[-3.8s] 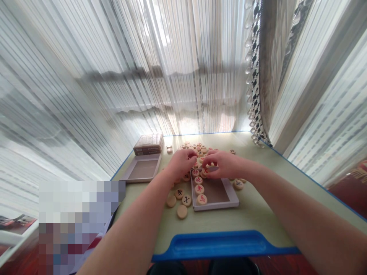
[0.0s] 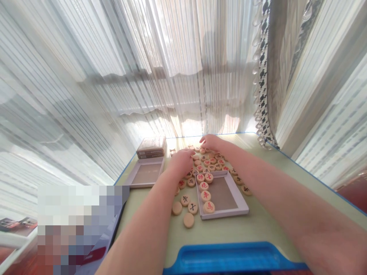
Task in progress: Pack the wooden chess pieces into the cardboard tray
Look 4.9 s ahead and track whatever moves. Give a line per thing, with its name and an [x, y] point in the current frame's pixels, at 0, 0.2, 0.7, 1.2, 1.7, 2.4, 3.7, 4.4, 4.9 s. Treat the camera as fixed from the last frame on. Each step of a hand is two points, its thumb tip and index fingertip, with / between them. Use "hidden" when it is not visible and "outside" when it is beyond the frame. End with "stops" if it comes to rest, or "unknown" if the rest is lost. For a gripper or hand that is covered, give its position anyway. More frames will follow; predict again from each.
round wooden chess piece with red character: [203, 145] [205, 139] [219, 189] [221, 195] [221, 197] [217, 193] [211, 186] stops
left hand: [190, 157]/[195, 155] [191, 156]/[194, 154] [193, 159]/[198, 160] [195, 160]/[199, 163] [196, 162]/[199, 167] [196, 161]/[201, 163] [202, 183]/[209, 169] [201, 181]/[210, 170] [199, 182]/[210, 170]
right hand: [202, 148]/[200, 145] [204, 140]/[202, 137] [220, 193]/[220, 192] [232, 194]/[222, 191] [228, 202]/[221, 194] [221, 199]/[222, 193] [216, 189]/[213, 190] stops

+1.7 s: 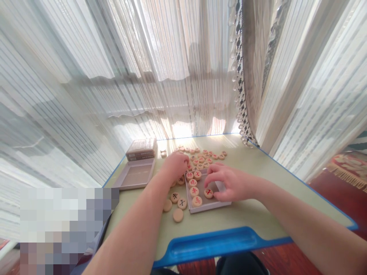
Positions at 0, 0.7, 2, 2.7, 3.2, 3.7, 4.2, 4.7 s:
round wooden chess piece with red character: [209, 192] [205, 189] [199, 183] stops
left hand: [186, 161]/[188, 166] [186, 161]/[190, 163] [191, 181]/[198, 167] [190, 179]/[198, 168] [188, 180]/[199, 169] [189, 179]/[198, 168] [181, 160]/[189, 156] [180, 162]/[187, 158]
right hand: [214, 196]/[208, 189] [208, 193]/[209, 189] [204, 185]/[201, 187] [204, 186]/[199, 184] [205, 185]/[201, 185] [201, 186]/[195, 185] [205, 178]/[200, 180] [210, 160]/[207, 161]

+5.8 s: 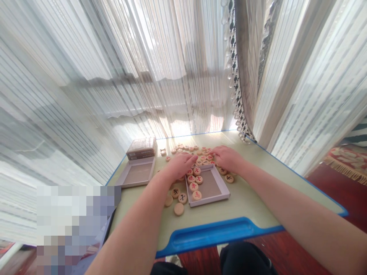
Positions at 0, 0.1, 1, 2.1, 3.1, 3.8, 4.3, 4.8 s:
left hand: [198, 156]/[195, 163] [197, 155]/[195, 163] [196, 157]/[194, 161] [193, 151]/[190, 162] [192, 166]/[197, 164] [186, 162]/[193, 162] [184, 165]/[195, 161] [184, 167]/[196, 163]
right hand: [215, 154]/[208, 155] [218, 155]/[210, 156] [213, 157]/[214, 158] [199, 181]/[196, 181] [203, 172]/[195, 172] [205, 166]/[195, 166] [208, 164]/[203, 167] [208, 164]/[205, 167]

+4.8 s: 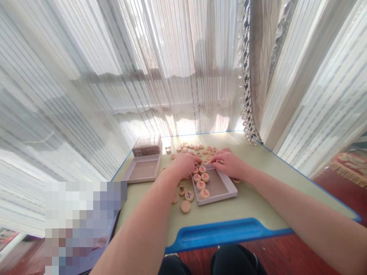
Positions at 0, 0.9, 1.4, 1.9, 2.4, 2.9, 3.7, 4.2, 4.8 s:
left hand: [190, 166]/[202, 163] [195, 159]/[200, 157] [193, 158]/[199, 156] [191, 160]/[201, 157] [190, 161]/[198, 158] [188, 161]/[195, 161] [189, 157]/[193, 154] [191, 154]/[196, 151] [198, 158]/[201, 157]
right hand: [215, 164]/[211, 167] [215, 163]/[211, 166] [215, 159]/[213, 162] [215, 160]/[212, 162] [215, 160]/[212, 163] [214, 160]/[212, 163] [215, 161]/[212, 163] [213, 159]/[211, 162] [211, 159]/[208, 156]

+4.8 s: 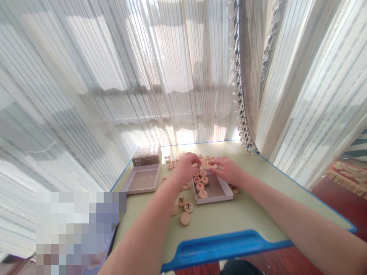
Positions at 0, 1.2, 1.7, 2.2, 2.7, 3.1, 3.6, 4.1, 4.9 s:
round wooden chess piece with red character: [199, 163] [215, 176] [211, 187] [208, 188] [207, 188] [207, 187] [207, 187] stops
left hand: [197, 167]/[200, 165] [191, 163]/[196, 159] [192, 164]/[196, 164] [192, 165]/[196, 165] [193, 166]/[197, 165] [193, 166]/[197, 166] [193, 168]/[197, 167] stops
right hand: [210, 168]/[207, 164] [216, 178]/[215, 177] [214, 193]/[219, 192] [215, 189]/[214, 190] [212, 187]/[214, 188] [211, 186]/[213, 187] [212, 187]/[214, 187] [213, 190]/[214, 188] [202, 187]/[200, 188]

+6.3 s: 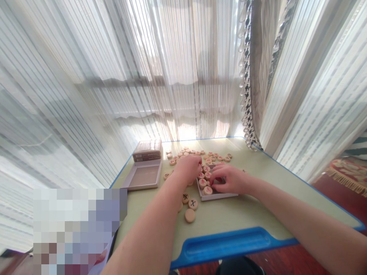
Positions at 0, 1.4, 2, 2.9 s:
left hand: [199, 165]/[200, 167] [190, 159]/[193, 155] [190, 167]/[193, 167] [193, 158]/[193, 159]
right hand: [214, 186]/[212, 189] [215, 163]/[213, 164] [214, 165]/[212, 166] [230, 157]/[225, 157]

